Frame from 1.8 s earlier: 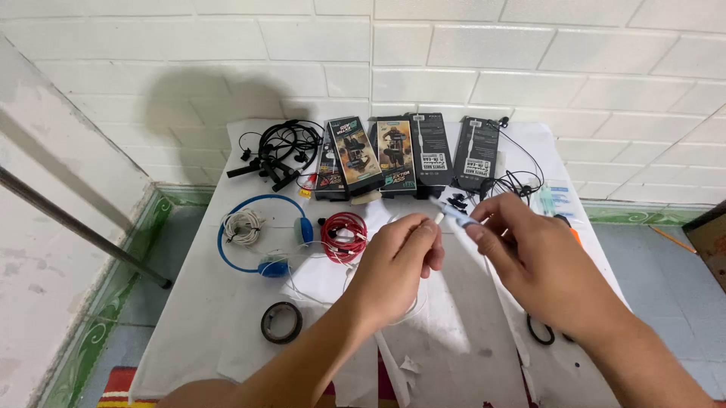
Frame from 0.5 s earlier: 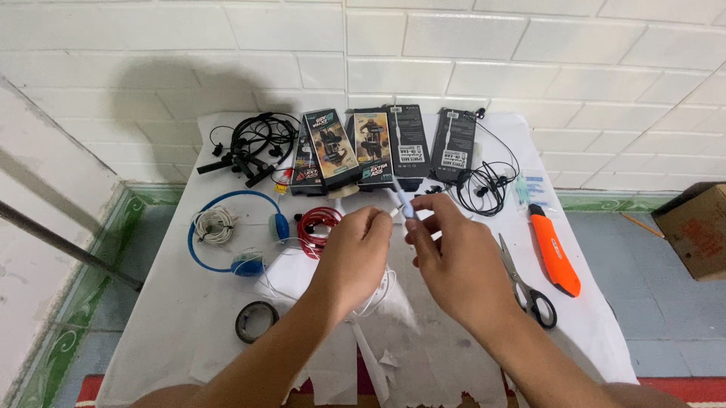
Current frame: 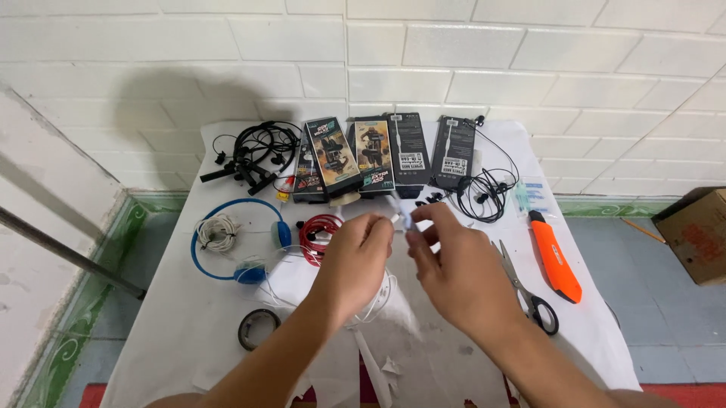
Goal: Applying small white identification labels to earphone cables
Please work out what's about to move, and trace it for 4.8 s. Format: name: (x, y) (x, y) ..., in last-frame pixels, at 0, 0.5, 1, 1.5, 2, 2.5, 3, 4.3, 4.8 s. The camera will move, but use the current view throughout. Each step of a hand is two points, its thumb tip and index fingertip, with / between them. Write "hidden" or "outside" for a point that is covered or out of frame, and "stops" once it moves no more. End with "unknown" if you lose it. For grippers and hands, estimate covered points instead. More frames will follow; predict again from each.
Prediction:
light blue craft knife: (406, 220) (425, 221) (586, 188) (464, 235) (402, 225) (435, 205) (420, 224) (435, 212) (440, 209)
white earphone cable: (380, 295) (384, 292) (328, 283) (337, 290) (355, 308) (408, 210) (397, 225) (413, 218) (418, 220)
left hand: (385, 230)/(389, 254) (395, 219)/(397, 247) (294, 167)/(306, 184) (369, 212)/(372, 223) (391, 221)/(396, 231) (401, 217)/(403, 226) (405, 223)/(401, 238) (405, 228)/(397, 243) (408, 229)/(407, 240)
right hand: (415, 237)/(414, 223) (430, 236)/(427, 226) (589, 171)/(585, 175) (456, 223)/(458, 215) (410, 240)/(403, 232) (440, 223)/(436, 213) (425, 238)/(418, 232) (439, 225)/(434, 223) (449, 218)/(435, 209)

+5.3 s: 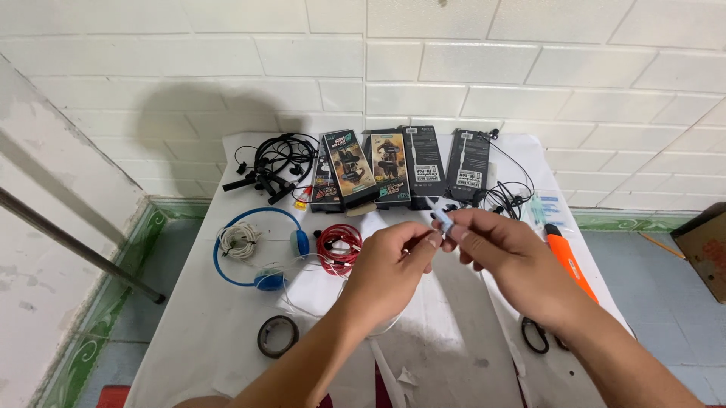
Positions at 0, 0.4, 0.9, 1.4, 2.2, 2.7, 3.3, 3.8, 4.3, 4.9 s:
light blue craft knife: (447, 224) (458, 228) (449, 230) (461, 242) (457, 234) (466, 232) (460, 223) (466, 231) stops
white earphone cable: (388, 324) (394, 319) (348, 281) (402, 324) (341, 287) (309, 310) (435, 228) (397, 320) (429, 229) (401, 304)
left hand: (435, 237)/(442, 251) (433, 229)/(444, 236) (429, 224)/(434, 257) (422, 242)/(403, 260) (431, 233)/(424, 250) (432, 235)/(424, 245) (439, 235)/(439, 223) (440, 238)/(432, 235) (423, 228)/(434, 253) (425, 227)/(426, 259)
right hand: (456, 231)/(441, 246) (459, 238)/(437, 218) (458, 236)/(436, 217) (447, 251)/(429, 228) (456, 241)/(441, 212) (456, 239)/(438, 207) (464, 231)/(444, 209) (454, 238)/(441, 212) (455, 242)/(435, 215) (457, 242)/(436, 222)

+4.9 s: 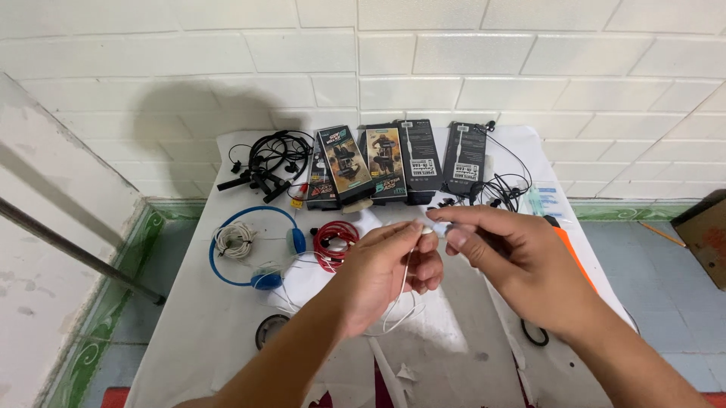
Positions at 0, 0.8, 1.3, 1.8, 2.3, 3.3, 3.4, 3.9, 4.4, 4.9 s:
light blue craft knife: (459, 229) (457, 229) (453, 221) (462, 232) (460, 237) (454, 232) (454, 230) (467, 207) (480, 286) (481, 306)
white earphone cable: (398, 300) hidden hidden hidden hidden hidden hidden (356, 315) (362, 305) (389, 325)
left hand: (421, 222)/(423, 254) (437, 234)/(448, 244) (440, 238)/(439, 242) (428, 237)/(442, 247) (427, 236)/(444, 258) (445, 239)/(443, 241) (443, 238)/(444, 237) (401, 231)/(404, 233) (377, 252)/(387, 243) (408, 255)/(415, 243)
right hand: (454, 236)/(432, 216) (461, 234)/(438, 215) (463, 229)/(442, 210) (461, 237)/(442, 215) (456, 244)/(434, 218) (463, 236)/(446, 223) (467, 232)/(448, 220) (478, 209)/(467, 202) (462, 272)/(461, 267) (435, 251)/(430, 243)

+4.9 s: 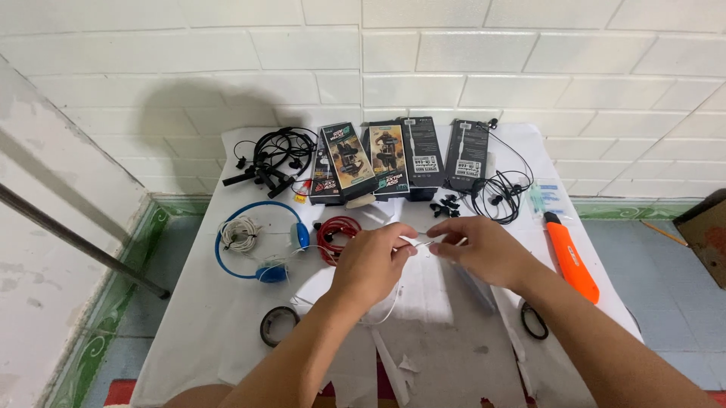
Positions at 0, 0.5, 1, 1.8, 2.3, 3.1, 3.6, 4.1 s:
black tape roll: (278, 325) (269, 336) (262, 344) (376, 267) (383, 237) (388, 249) (387, 252) (379, 266)
left hand: (408, 250)/(415, 238) (373, 230)/(374, 219) (307, 354)/(281, 331) (392, 292)/(375, 255) (402, 266)/(383, 220) (415, 271)/(398, 247) (414, 278)/(399, 246) (403, 290)/(405, 270)
right hand: (435, 246)/(430, 239) (449, 251)/(443, 256) (447, 261)/(445, 260) (419, 251)/(405, 235) (413, 251)/(406, 229) (404, 262)/(395, 243) (405, 261)/(409, 269) (409, 260)/(414, 266)

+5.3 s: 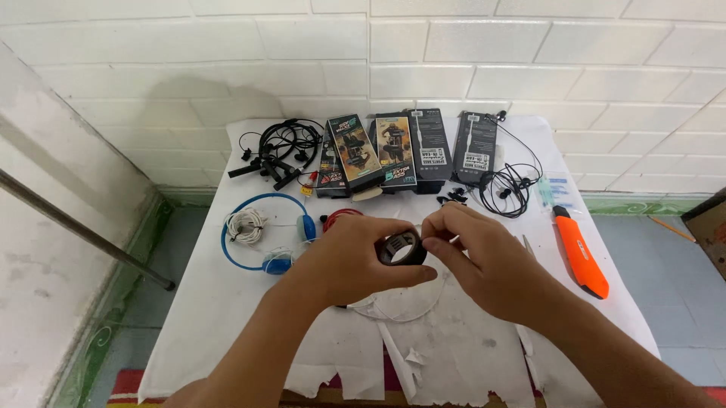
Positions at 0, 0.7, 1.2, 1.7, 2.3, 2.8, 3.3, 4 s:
black tape roll: (403, 249) (407, 246) (411, 249) (412, 246) (438, 240) (431, 249) (425, 275) (430, 276)
left hand: (434, 274)/(422, 261) (446, 273)/(401, 262) (451, 273)/(421, 259) (441, 258)/(405, 266) (461, 253)/(450, 248) (449, 256)/(454, 255) (445, 298)/(441, 284) (442, 260)/(438, 267)
right hand: (432, 239)/(431, 251) (436, 242)/(430, 243) (437, 239)/(433, 245) (443, 240)/(437, 244) (469, 223)/(467, 234) (476, 233)/(473, 243) (474, 248)/(462, 255) (460, 253)/(454, 240)

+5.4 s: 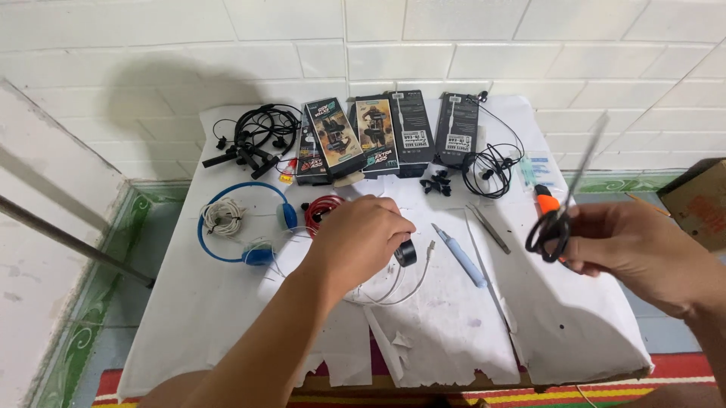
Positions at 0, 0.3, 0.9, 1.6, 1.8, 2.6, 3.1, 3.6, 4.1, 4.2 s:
black tape roll: (405, 253) (398, 255) (403, 242) (403, 240) (408, 242) (389, 250) (377, 248) (386, 253) stops
black-handled scissors: (564, 210) (504, 202) (490, 183) (433, 198) (440, 198) (470, 174) (458, 231) (418, 242) stops
left hand: (405, 231)/(407, 242) (400, 235)/(397, 252) (404, 223)/(409, 225) (400, 207)/(412, 204) (404, 210)/(414, 210) (383, 225)/(388, 222) (379, 219)/(382, 228) (385, 231)/(389, 229) stops
right hand: (555, 252)/(541, 251) (505, 233)/(488, 222) (466, 206)/(485, 188) (406, 238)/(416, 184) (412, 233)/(423, 206) (437, 208)/(447, 193) (480, 269)/(478, 231) (433, 273)/(435, 233) (426, 269)/(431, 238) (428, 269)/(434, 240)

